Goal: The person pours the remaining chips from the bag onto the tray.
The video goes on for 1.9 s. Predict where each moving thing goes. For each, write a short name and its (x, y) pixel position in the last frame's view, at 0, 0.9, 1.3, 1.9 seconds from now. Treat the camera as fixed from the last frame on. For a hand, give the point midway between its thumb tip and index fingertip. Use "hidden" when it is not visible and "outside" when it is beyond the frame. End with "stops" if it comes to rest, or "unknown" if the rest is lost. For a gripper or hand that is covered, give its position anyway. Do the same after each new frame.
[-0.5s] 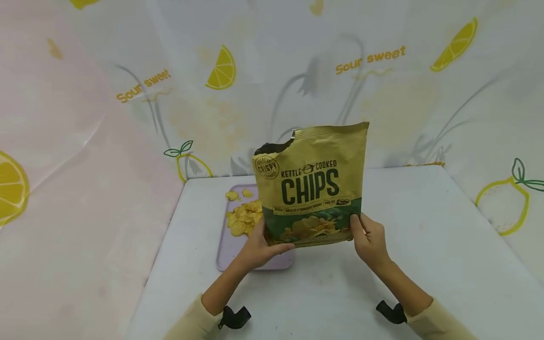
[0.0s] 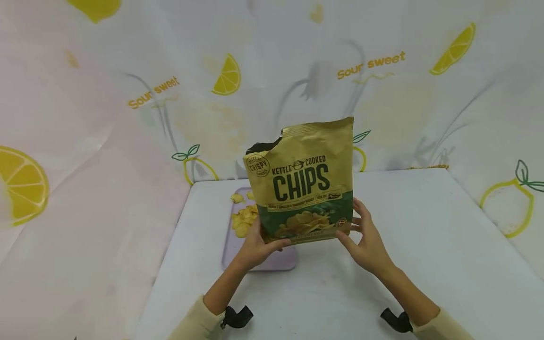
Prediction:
yellow and green chip bag: (303, 184) (316, 191) (331, 197) (345, 218)
left hand: (280, 226) (284, 225) (306, 222) (330, 230)
right hand: (341, 215) (339, 229) (347, 227) (360, 237)

